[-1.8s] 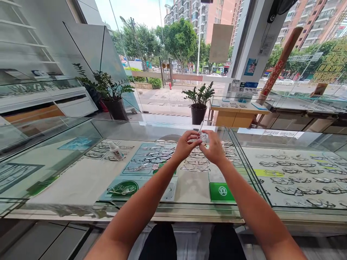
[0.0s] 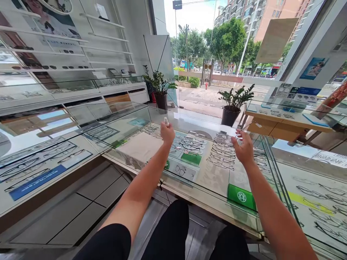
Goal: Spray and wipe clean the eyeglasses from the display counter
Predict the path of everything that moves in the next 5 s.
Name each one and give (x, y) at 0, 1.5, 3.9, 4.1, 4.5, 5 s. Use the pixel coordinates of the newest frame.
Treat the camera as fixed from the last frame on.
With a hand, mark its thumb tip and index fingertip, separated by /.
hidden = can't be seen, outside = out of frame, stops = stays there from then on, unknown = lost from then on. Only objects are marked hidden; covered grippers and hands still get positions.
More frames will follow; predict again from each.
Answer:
thin-framed eyeglasses: (239, 134) (226, 135) (233, 139) (231, 136) (229, 139) (228, 139)
small spray bottle: (166, 123) (215, 136) (178, 126) stops
left hand: (173, 124)/(171, 123) (219, 126)/(215, 141) (178, 121)/(171, 114) (151, 136)/(152, 136) (140, 153)/(136, 163) (139, 154)/(137, 163)
right hand: (233, 137)/(235, 131) (222, 141)/(218, 143) (234, 135)/(228, 135) (234, 136)/(229, 135) (231, 137)/(226, 137) (230, 138)/(225, 138)

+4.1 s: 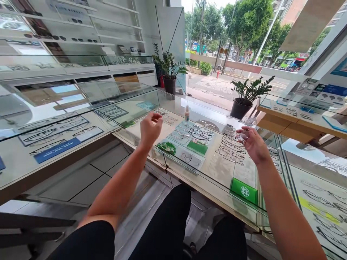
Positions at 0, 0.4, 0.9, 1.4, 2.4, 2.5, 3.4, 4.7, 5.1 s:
thin-framed eyeglasses: (246, 130) (242, 132) (241, 133) (241, 135) (241, 135) (240, 134) (265, 129) (260, 134) (257, 133)
beige cleaning cloth: (137, 129) (137, 129) (145, 134) (145, 133) (130, 145) (124, 136) hidden (238, 144) (235, 145)
left hand: (160, 120)/(161, 120) (147, 136)/(143, 145) (146, 137)/(143, 146) (143, 134)/(142, 144) (136, 126)/(132, 130) (141, 114)/(136, 119) unknown
right hand: (249, 129)/(242, 129) (246, 131)/(240, 130) (244, 131)/(238, 131) (242, 132)/(236, 131) (240, 133)/(235, 132) (241, 132)/(235, 132) (277, 126)/(266, 125) (277, 131)/(262, 132) (271, 130)/(258, 131)

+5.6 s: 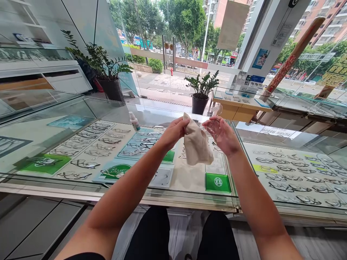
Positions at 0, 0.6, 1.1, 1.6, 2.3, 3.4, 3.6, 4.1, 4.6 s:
thin-framed eyeglasses: (211, 124) (208, 123) (204, 127) (202, 124) (201, 127) (205, 130) (205, 130) (204, 127) (204, 125)
left hand: (193, 120)/(191, 124) (200, 127)/(198, 136) (201, 129)/(195, 142) (202, 128)/(194, 128) (204, 129)/(198, 126) (205, 132)/(208, 136) (205, 133)/(209, 136) (206, 137)/(208, 136) (209, 138)/(206, 141)
right hand: (220, 118)/(211, 120) (211, 122)/(203, 123) (205, 126)/(198, 127) (204, 126)/(197, 125) (204, 127)/(197, 123) (206, 126)/(199, 125) (207, 125)/(200, 124) (207, 124)/(199, 126) (205, 126)/(199, 130)

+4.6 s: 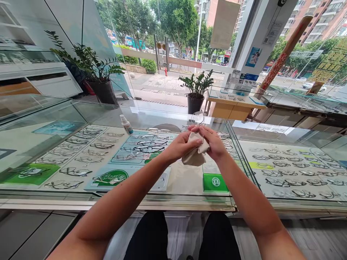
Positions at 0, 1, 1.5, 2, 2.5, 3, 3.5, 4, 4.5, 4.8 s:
thin-framed eyeglasses: (198, 126) (214, 90) (217, 81) (216, 72) (214, 83) (211, 77) (216, 77) (217, 75) stops
beige cleaning cloth: (195, 149) (208, 116) (206, 105) (208, 107) (205, 111) (203, 108) (208, 110) (207, 107) (204, 107) (207, 107)
left hand: (203, 140)/(201, 142) (221, 108)/(213, 113) (227, 96)/(217, 95) (218, 79)/(205, 108) (220, 104)/(217, 101) (218, 88)/(211, 96) (215, 90)/(215, 101) (222, 103)/(219, 98) (219, 88)/(214, 97) (214, 80)/(212, 99)
right hand: (199, 127)/(193, 131) (219, 79)/(210, 87) (219, 74)/(211, 82) (216, 79)/(212, 84) (214, 83)/(207, 88) (210, 81)/(205, 88) (218, 79)/(212, 83) unknown

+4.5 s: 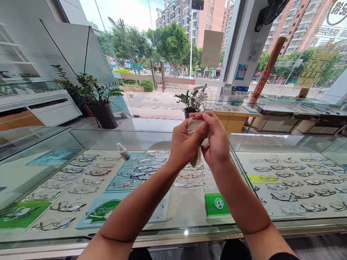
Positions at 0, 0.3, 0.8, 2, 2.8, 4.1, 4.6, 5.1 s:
thin-framed eyeglasses: (203, 107) (204, 107) (206, 119) (194, 129) stops
beige cleaning cloth: (197, 137) (200, 137) (189, 138) (187, 140) (189, 139) (189, 137) (188, 137) (187, 136)
left hand: (209, 121)/(206, 125) (204, 115)/(205, 127) (178, 100)/(183, 114) (188, 108)/(189, 118) (197, 116)/(195, 118) (200, 118)/(194, 117) (198, 114)/(192, 115) (195, 113)/(190, 114)
right hand: (203, 114)/(199, 118) (206, 110)/(203, 115) (212, 110)/(208, 116) (195, 120)/(193, 127) (197, 120)/(194, 127) (196, 120)/(195, 127) (194, 121)/(193, 128) (193, 122)/(192, 129)

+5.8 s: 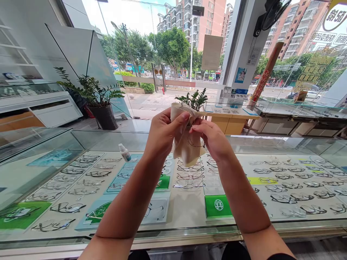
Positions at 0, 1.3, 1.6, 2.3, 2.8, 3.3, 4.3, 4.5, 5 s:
left hand: (193, 113)/(188, 114) (201, 119)/(194, 113) (201, 120)/(196, 114) (197, 117)/(196, 119) (188, 106)/(188, 120) (192, 111)/(189, 116) (201, 121)/(194, 116) (201, 120)/(194, 115) (193, 112)/(188, 119)

